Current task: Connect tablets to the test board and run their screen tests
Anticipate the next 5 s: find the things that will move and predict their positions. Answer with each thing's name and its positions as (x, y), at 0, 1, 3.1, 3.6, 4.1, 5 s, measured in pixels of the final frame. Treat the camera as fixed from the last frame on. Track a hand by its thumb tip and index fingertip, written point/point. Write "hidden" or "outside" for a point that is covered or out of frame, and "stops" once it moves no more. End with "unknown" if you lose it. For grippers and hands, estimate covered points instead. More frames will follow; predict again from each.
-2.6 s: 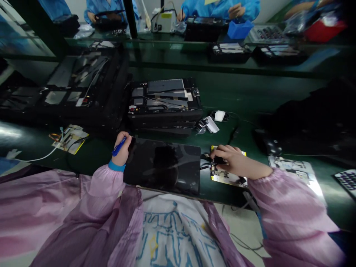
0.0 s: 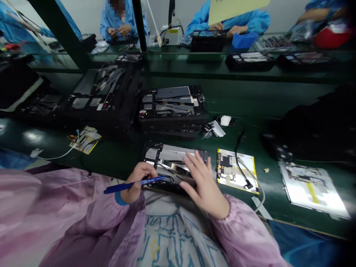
black tablet screen assembly: (174, 165) (178, 161) outside (201, 21) (160, 80) (160, 80)
black tablet screen assembly: (172, 103) (172, 103) (172, 103) (172, 103) (161, 103) (170, 170)
blue pen: (133, 185) (176, 183) hidden (159, 148) (145, 158) (124, 160)
left hand: (141, 185)/(153, 175) (197, 182)/(193, 182) unknown
right hand: (180, 181)/(178, 162) (207, 153)/(204, 154) (275, 33)/(271, 39) (209, 79)/(208, 83) (187, 104)/(191, 106) (202, 178)/(206, 161)

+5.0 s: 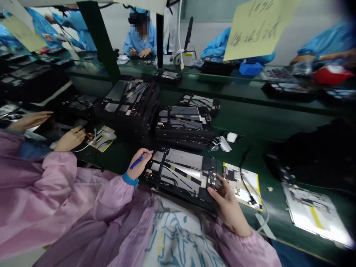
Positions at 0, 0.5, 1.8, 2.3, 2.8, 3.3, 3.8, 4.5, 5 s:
black tablet screen assembly: (181, 174) (175, 170) (184, 168) (208, 188) (189, 170) (185, 172) (202, 173) stops
blue pen: (139, 160) (146, 159) (138, 161) (138, 160) (137, 160) (142, 159) (176, 163) (227, 169) (226, 176)
right hand: (210, 186)/(214, 171) (191, 173)/(195, 166) (214, 189)/(201, 189) (254, 163)/(215, 168) unknown

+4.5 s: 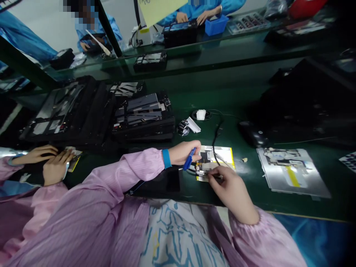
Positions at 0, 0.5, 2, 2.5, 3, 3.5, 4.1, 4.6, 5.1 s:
blue pen: (189, 159) (194, 164) (194, 164) (194, 162) (187, 171) (190, 172) (190, 173) (191, 174) hidden
left hand: (201, 159)/(195, 155) (194, 161)/(196, 158) (197, 162)/(196, 158) (202, 157)/(197, 154) (195, 166)/(191, 167) (192, 167)/(191, 167) stops
right hand: (207, 174)/(208, 177) (198, 170)/(200, 164) (198, 170)/(199, 161) (201, 169)/(198, 162) (213, 172)/(212, 168) (206, 172)/(203, 166) (206, 174)/(200, 165) (205, 173)/(200, 165) (211, 170)/(205, 161)

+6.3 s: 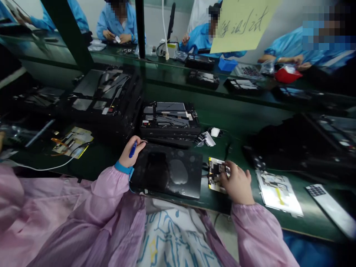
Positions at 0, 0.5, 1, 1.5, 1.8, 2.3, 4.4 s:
black tablet screen assembly: (167, 172) (168, 171) (169, 172) (170, 172) (172, 173) (174, 175) (175, 172)
right hand: (223, 171)/(224, 164) (224, 170)/(226, 162) (193, 176)/(196, 178) (189, 177)/(191, 178) (181, 185)/(181, 180) (166, 191)/(162, 180) (201, 211)/(195, 210)

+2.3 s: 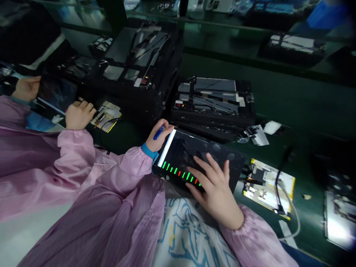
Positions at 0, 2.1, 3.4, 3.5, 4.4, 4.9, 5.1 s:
right hand: (191, 182)/(188, 170) (241, 223)/(235, 221) unknown

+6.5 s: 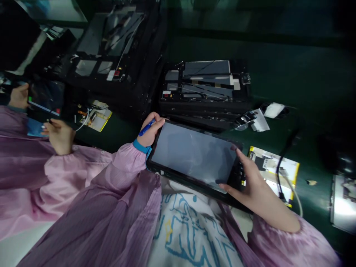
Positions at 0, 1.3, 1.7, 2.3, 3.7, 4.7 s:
right hand: (221, 181)/(237, 149) (189, 185)/(189, 175) (228, 172)/(235, 157) (262, 167)/(258, 171) (239, 164)/(233, 171) (238, 177)/(236, 175)

